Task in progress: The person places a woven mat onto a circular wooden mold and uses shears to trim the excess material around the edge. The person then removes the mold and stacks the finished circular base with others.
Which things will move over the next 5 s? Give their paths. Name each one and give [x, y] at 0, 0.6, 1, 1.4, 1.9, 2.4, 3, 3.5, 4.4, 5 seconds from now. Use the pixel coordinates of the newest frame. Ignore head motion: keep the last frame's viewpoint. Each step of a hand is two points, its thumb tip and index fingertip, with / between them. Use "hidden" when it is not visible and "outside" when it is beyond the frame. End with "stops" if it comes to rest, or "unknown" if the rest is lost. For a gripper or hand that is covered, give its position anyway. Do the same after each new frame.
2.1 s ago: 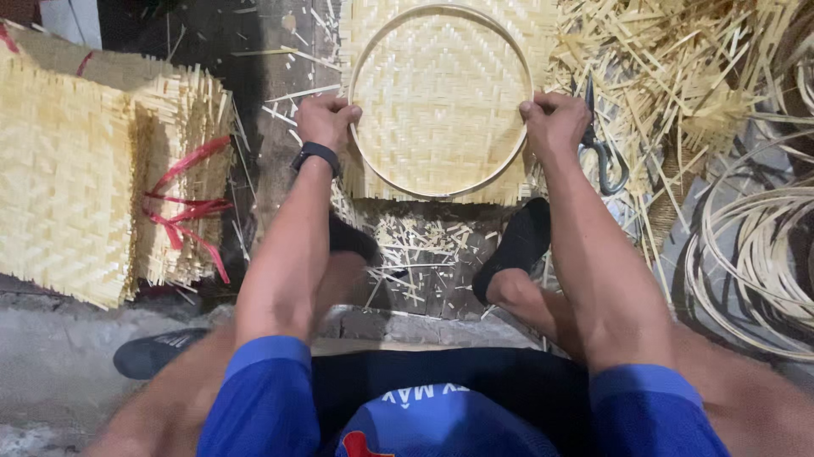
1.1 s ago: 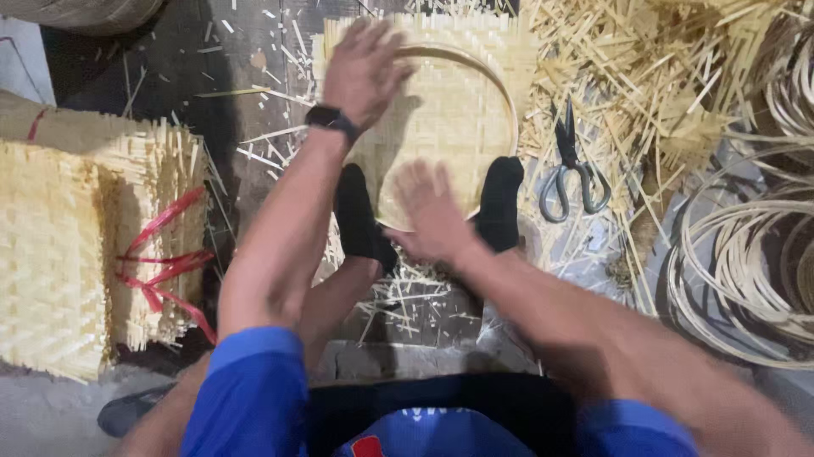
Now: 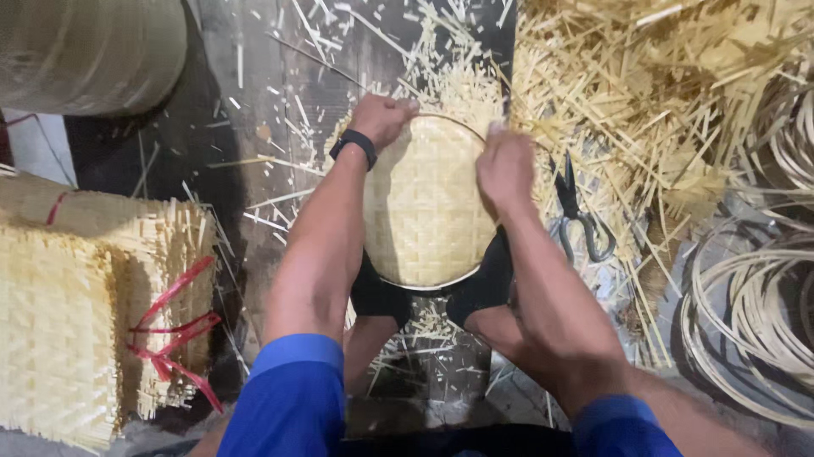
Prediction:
bamboo hoop: [426, 201] [425, 208] [432, 207] [435, 201] [431, 170] [423, 195] [450, 210] [445, 235] [445, 233] [447, 216]
woven bamboo mat: [427, 201] [425, 211] [427, 211] [428, 203] [431, 170] [422, 194] [450, 210] [445, 235] [445, 233] [447, 216]
round wooden mold: hidden hidden hidden hidden hidden hidden [450, 208] [445, 233] [444, 232] [445, 215]
metal shears: [577, 213] [577, 213] [577, 213] [577, 213] [577, 213] [577, 213] [577, 213] [577, 213] [570, 206] [601, 220]
left hand: [418, 104]/[397, 126] [411, 110]/[378, 86] [338, 199]/[343, 226] [339, 185]/[341, 194] [308, 204]/[312, 203] [326, 180]/[344, 198] [333, 192]/[366, 186] [428, 243]/[381, 207] [503, 221]/[451, 174] [495, 227]/[467, 174]
right hand: [484, 122]/[488, 140] [399, 91]/[402, 78] [337, 169]/[374, 152] [340, 154]/[377, 144] [604, 277]/[627, 259] [516, 168]/[493, 165] [550, 188]/[535, 178] [467, 222]/[452, 179] [560, 220]/[594, 199] [696, 173]/[680, 185]

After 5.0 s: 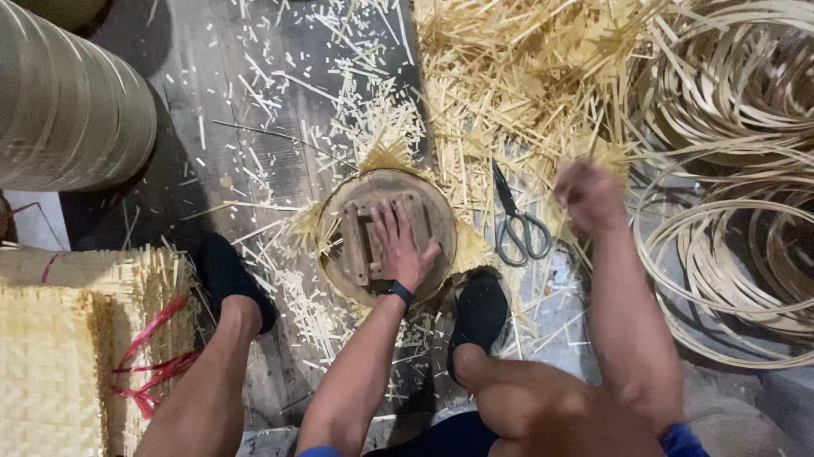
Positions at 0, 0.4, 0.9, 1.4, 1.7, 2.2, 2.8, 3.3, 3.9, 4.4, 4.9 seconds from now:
metal shears: [515, 218] [509, 219] [483, 224] [452, 205] [460, 207] [473, 229] [470, 205] [463, 210] [451, 210] [457, 215] [443, 202]
left hand: [436, 243]/[398, 200] [435, 244]/[394, 202] [434, 253]/[404, 203] [431, 259]/[402, 207] [426, 267]/[409, 210] [425, 261]/[407, 207] [416, 269]/[413, 212] [400, 279]/[413, 232] [432, 241]/[384, 215] stops
right hand: [571, 164]/[567, 177] [515, 256]/[533, 236] [485, 241]/[509, 223] [463, 218]/[489, 200] [471, 225]/[496, 213] [480, 244]/[500, 241] [465, 215]/[490, 203] [460, 210]/[484, 186] [461, 222]/[484, 209] [465, 230]/[486, 223] [465, 217]/[481, 204]

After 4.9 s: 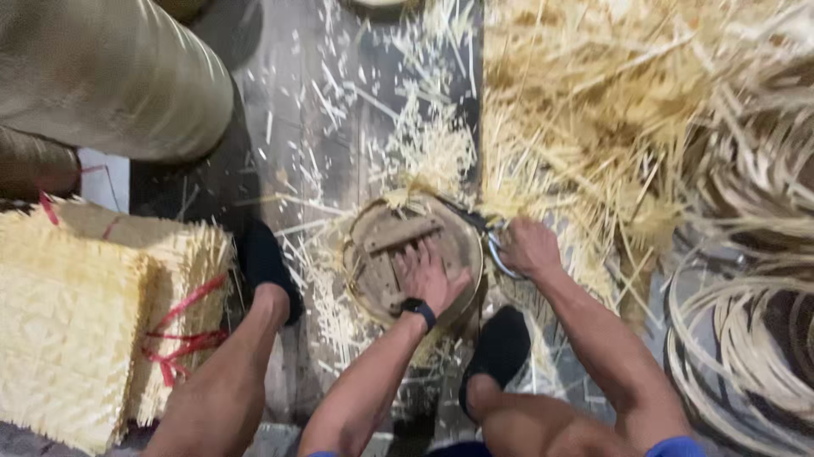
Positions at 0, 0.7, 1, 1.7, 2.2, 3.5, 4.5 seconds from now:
metal shears: [483, 228] [501, 228] [493, 224] [490, 241] [493, 253] [501, 226] [489, 226]
left hand: [470, 272]/[425, 235] [461, 292]/[433, 242] [458, 298]/[434, 244] [432, 317]/[436, 262] [453, 261]/[402, 230] [439, 302]/[442, 242] [464, 269]/[420, 232]
right hand: [503, 247]/[521, 236] [509, 239]/[527, 235] [509, 237]/[522, 235] [489, 240]/[515, 225] [498, 247]/[503, 222] [509, 243]/[521, 221] [505, 234]/[507, 217]

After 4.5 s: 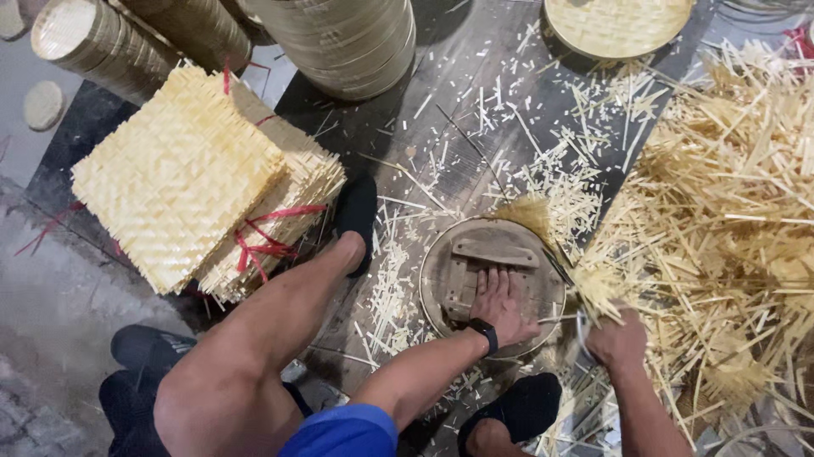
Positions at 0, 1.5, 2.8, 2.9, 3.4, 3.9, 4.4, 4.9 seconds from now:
bamboo hoop: [492, 288] [498, 298] [492, 301] [492, 298] [503, 298] [488, 310] [492, 290] [495, 284]
round wooden mold: [492, 288] [498, 298] [492, 301] [492, 298] [503, 298] [488, 310] [492, 290] [495, 284]
metal shears: [576, 300] [577, 287] [605, 399] [604, 378] [631, 337] [648, 332] stops
left hand: [537, 325]/[511, 270] [488, 356]/[515, 306] [473, 349]/[509, 314] [473, 347]/[509, 312] [542, 258]/[542, 248] [538, 262]/[526, 242] [475, 229]/[458, 227] [446, 246]/[434, 248]
right hand: [588, 315]/[597, 301] [584, 321]/[605, 313] [600, 406]/[605, 415] [607, 391]/[613, 394] [610, 354]/[638, 351] [553, 318]/[554, 320] [551, 325]/[552, 326] [550, 331]/[552, 328]

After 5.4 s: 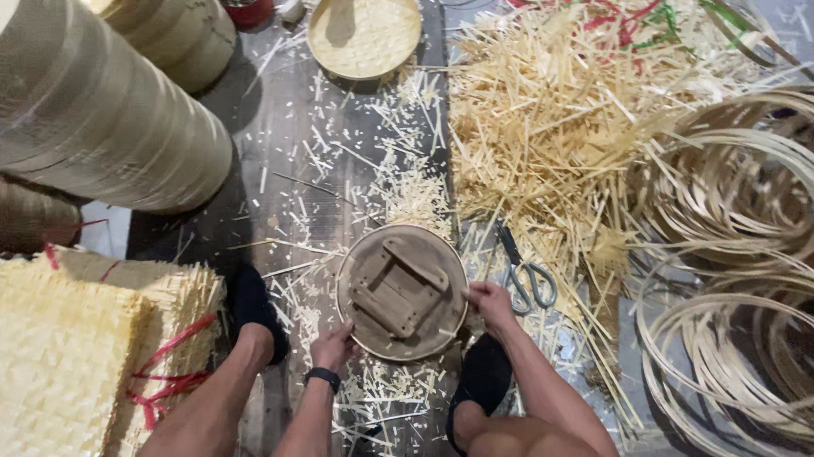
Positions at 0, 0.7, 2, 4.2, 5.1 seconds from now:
bamboo hoop: [402, 293] [403, 284] [353, 265] hidden hidden
round wooden mold: [402, 293] [405, 284] [427, 300] [373, 263] [373, 263]
woven bamboo mat: [64, 371] [64, 371] [64, 371] [64, 371] [97, 310]
left hand: [353, 330]/[355, 333] [386, 334]/[383, 335] [275, 240]/[273, 244] unknown
right hand: [465, 293]/[468, 291] [466, 299]/[476, 291] [468, 296]/[436, 302] [458, 321]/[454, 324] [456, 310]/[457, 315]

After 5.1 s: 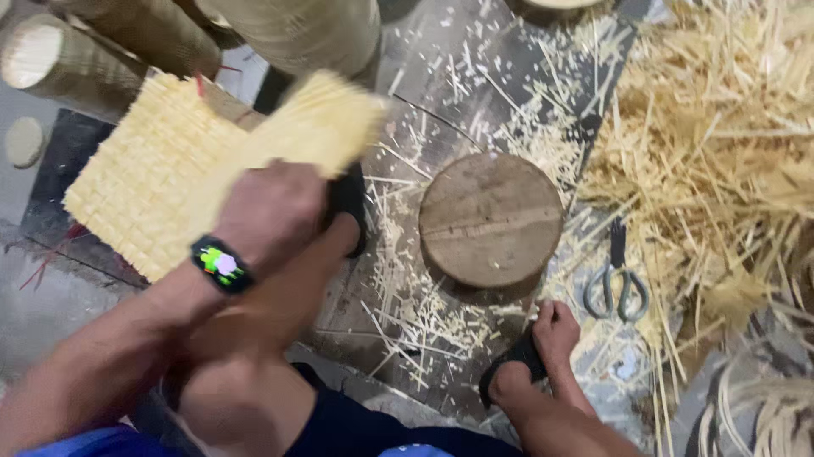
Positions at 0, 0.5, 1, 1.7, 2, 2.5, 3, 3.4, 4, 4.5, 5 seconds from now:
woven bamboo mat: [277, 165] [500, 236] [494, 233] [508, 231] [490, 235] [468, 233] [474, 224] [484, 230] stops
bamboo hoop: hidden hidden hidden hidden hidden hidden outside outside [587, 267] [543, 318] [549, 310]
left hand: [310, 205]/[299, 202] [469, 289]/[459, 290] [423, 230]/[417, 224] [443, 240]/[435, 231] [424, 235]/[405, 230] [414, 234]/[397, 218] [422, 225]/[395, 200] [487, 210]/[465, 176] [479, 173]/[504, 187] [500, 216]/[499, 248] [497, 210]/[495, 241]
right hand: [548, 301]/[543, 306] [551, 278]/[553, 275] [508, 271]/[535, 245] [482, 276]/[491, 245] [491, 276]/[504, 243] outside outside outside [740, 211]/[774, 160] [525, 234]/[579, 235] [566, 209]/[604, 243]

